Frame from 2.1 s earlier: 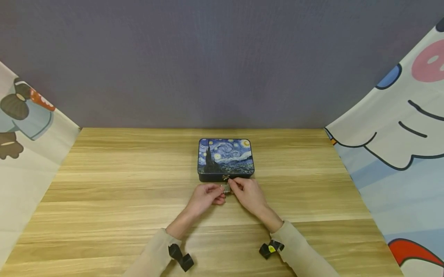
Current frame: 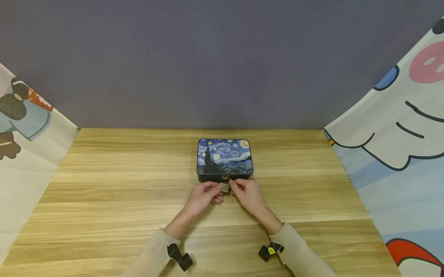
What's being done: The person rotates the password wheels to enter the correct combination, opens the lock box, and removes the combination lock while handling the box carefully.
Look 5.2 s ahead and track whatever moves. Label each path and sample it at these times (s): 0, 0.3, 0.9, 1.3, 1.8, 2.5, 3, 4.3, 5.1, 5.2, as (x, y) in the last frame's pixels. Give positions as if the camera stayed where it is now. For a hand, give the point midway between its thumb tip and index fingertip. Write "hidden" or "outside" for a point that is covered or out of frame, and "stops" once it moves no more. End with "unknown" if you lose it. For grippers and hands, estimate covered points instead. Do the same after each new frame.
small metal combination padlock: (225, 187) (226, 187) (228, 187) (229, 188) (231, 188) (235, 189) (239, 190) (247, 190) (253, 189) (253, 189)
left hand: (224, 188) (224, 188) (225, 189) (227, 190) (231, 192) (235, 194) (239, 194) (245, 193) (251, 194) (252, 194)
right hand: (232, 187) (233, 187) (234, 188) (235, 188) (237, 189) (239, 190) (243, 191) (253, 192) (258, 190) (259, 190)

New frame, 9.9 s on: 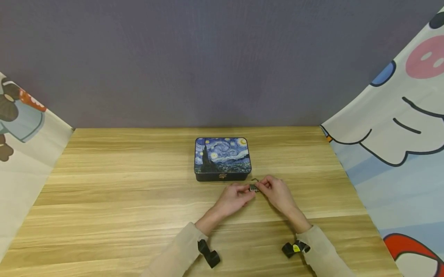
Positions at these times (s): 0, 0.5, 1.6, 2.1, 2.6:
left hand: (255, 191) (255, 192) (251, 194) (248, 195) (234, 194)

